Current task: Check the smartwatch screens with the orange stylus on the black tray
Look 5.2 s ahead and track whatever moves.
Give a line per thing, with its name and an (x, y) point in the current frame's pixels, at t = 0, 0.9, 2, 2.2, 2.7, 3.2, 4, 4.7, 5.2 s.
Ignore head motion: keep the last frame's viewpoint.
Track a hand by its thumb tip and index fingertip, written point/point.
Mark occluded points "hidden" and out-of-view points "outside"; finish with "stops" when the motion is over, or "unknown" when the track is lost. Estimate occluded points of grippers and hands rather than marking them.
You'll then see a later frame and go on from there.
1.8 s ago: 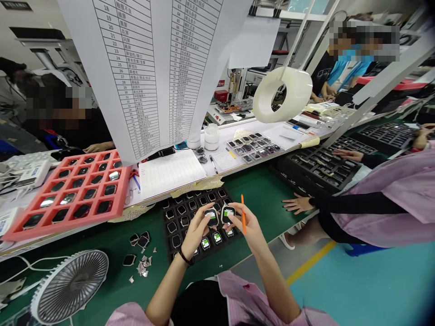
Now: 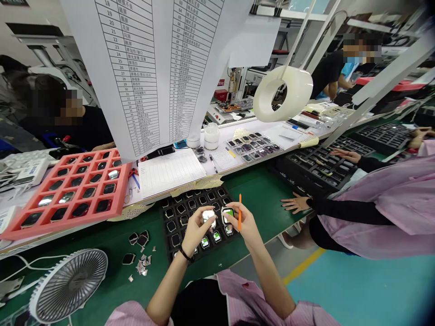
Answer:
orange stylus: (240, 213) (239, 212) (242, 214) (241, 214) (241, 214) (242, 213) (232, 225) (232, 226) (267, 235)
square smartwatch body: (209, 217) (211, 216) (210, 216) (208, 219) (210, 214) (210, 215) (213, 229) stops
square smartwatch body: (228, 215) (227, 213) (228, 215) (228, 216) (228, 215) (228, 214) (221, 225) stops
left hand: (216, 216)/(214, 209) (211, 214)/(213, 204) (216, 219)/(214, 205) (210, 212)/(213, 208) (208, 213)/(210, 202) (210, 216)/(209, 200) (215, 233)/(223, 216) (216, 233)/(225, 216) (215, 235)/(221, 215)
right hand: (224, 213)/(226, 209) (223, 219)/(225, 206) (229, 210)/(228, 207) (228, 211)/(227, 208) (229, 209)/(227, 207) (230, 208)/(228, 208) (221, 227)/(214, 215) (219, 227)/(215, 213) (268, 229)/(244, 232)

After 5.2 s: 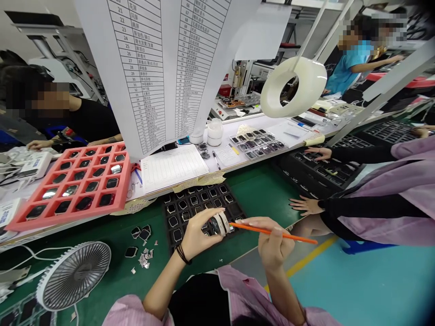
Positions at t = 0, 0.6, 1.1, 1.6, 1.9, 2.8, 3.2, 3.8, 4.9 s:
orange stylus: (273, 233) (270, 237) (266, 235) (258, 226) (274, 216) (211, 237) (196, 247) (190, 248) (210, 222)
square smartwatch body: (216, 225) (217, 226) (218, 224) (219, 220) (220, 210) (214, 221) (214, 221) (214, 221) hidden
square smartwatch body: (224, 223) (224, 222) (225, 220) (225, 216) (225, 208) (223, 216) (223, 216) (223, 216) hidden
square smartwatch body: hidden hidden hidden hidden hidden (180, 250) (179, 254) (180, 255) (175, 222)
square smartwatch body: hidden hidden hidden hidden hidden (195, 242) (193, 246) (189, 250) (189, 225)
left hand: (219, 231)/(225, 212) (217, 231)/(225, 212) (219, 232)/(227, 211) (221, 223)/(225, 206) (225, 213)/(223, 206) (177, 239)/(181, 234) (177, 265)/(178, 250) (180, 265)/(183, 249) (177, 220)/(179, 209)
right hand: (275, 227)/(250, 229) (262, 227)/(243, 233) (245, 223)/(229, 232) (241, 214)/(229, 223) (264, 205)/(251, 210) (205, 229)/(203, 233) (194, 246)/(192, 246) (186, 244)/(186, 247) (195, 217)/(190, 214)

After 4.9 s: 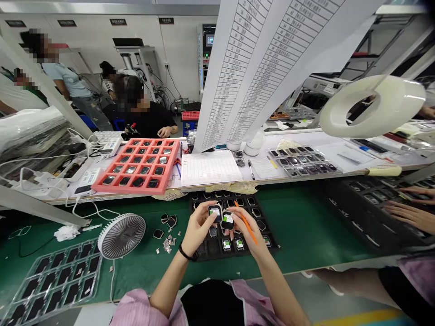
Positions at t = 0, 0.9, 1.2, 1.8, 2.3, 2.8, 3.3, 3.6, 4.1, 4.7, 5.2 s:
square smartwatch body: (228, 220) (232, 220) (233, 222) (232, 217) (234, 221) (234, 221) (235, 221) (237, 222) (237, 221) (239, 218) (241, 221)
left hand: (217, 212)/(217, 204) (214, 211)/(219, 206) (213, 213)/(218, 205) (220, 218)/(216, 203) (216, 214)/(218, 204) (216, 212)/(220, 205) (220, 212)/(221, 208) (222, 215)/(221, 205) (220, 212)/(223, 210) (225, 219)/(222, 205) (224, 216)/(223, 212)
right hand: (232, 215)/(227, 212) (232, 219)/(230, 212) (240, 218)/(233, 213) (233, 223)/(231, 210) (234, 221)/(232, 213) (238, 218)/(233, 213) (237, 217)/(233, 212) (238, 215)/(233, 214) stops

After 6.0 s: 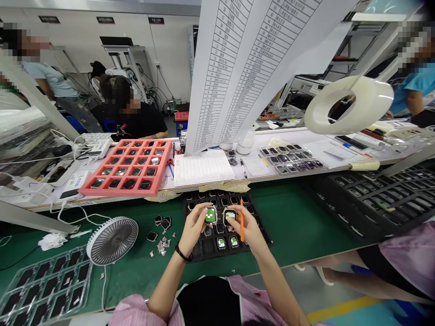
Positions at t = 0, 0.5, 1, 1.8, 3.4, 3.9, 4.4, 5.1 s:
orange stylus: (242, 220) (242, 220) (244, 219) (245, 220) (243, 222) (266, 231) (266, 237) (268, 241)
square smartwatch body: (210, 215) (210, 214) (210, 213) (214, 217) hidden (218, 222) (219, 226) (220, 228)
square smartwatch body: (230, 216) (230, 216) (231, 216) (228, 218) (233, 221) (224, 219) (225, 224) (227, 225)
left hand: (209, 209)/(213, 206) (209, 210)/(211, 206) (207, 209)/(210, 203) (220, 225)/(216, 207) unknown
right hand: (227, 217)/(227, 210) (228, 216)/(228, 210) (230, 215)/(229, 210) (234, 212)/(227, 210) (231, 238)/(225, 217) (262, 214)/(241, 222) (260, 221)/(240, 234) (263, 224)/(242, 237)

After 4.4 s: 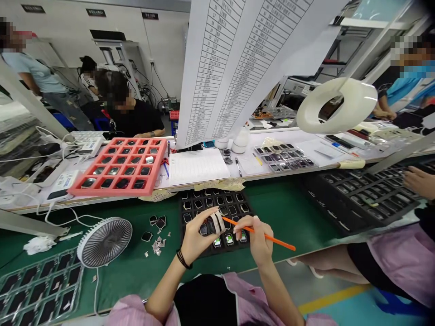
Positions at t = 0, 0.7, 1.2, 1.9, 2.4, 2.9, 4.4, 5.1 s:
orange stylus: (259, 234) (261, 237) (260, 239) (254, 240) (236, 228) (239, 226) (234, 234) (234, 233)
square smartwatch body: (214, 225) (215, 226) (215, 226) (212, 226) (210, 221) (211, 221) (204, 243) hidden
square smartwatch body: (217, 242) (217, 242) (217, 242) (217, 242) (217, 242) (217, 242) (217, 242) (224, 235)
square smartwatch body: (230, 239) (230, 239) (230, 239) (230, 239) (230, 239) (230, 239) (230, 239) (235, 232)
left hand: (220, 229)/(218, 210) (218, 231)/(220, 212) (218, 231)/(219, 212) (216, 229)/(217, 211) (216, 225)/(217, 209) (220, 228)/(216, 209) (203, 243)/(209, 243) (218, 237)/(217, 234)
right hand: (253, 219)/(235, 231) (256, 221)/(236, 235) (253, 223)/(232, 235) (247, 223)/(225, 237) (215, 224)/(230, 227) (223, 217)/(233, 225) (232, 231)/(227, 231) (230, 226)/(228, 229)

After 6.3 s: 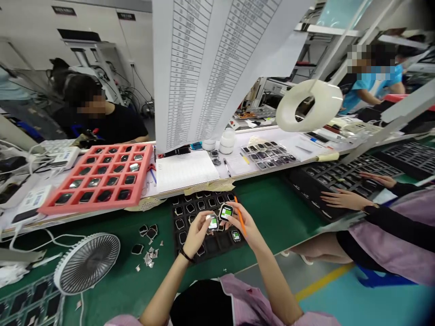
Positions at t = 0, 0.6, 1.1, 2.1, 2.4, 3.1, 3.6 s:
square smartwatch body: (213, 222) (210, 225) (209, 228) (216, 223) (228, 218) (208, 222) (209, 224)
square smartwatch body: (226, 212) (225, 219) (225, 223) (231, 219) (248, 215) (224, 219) (227, 221)

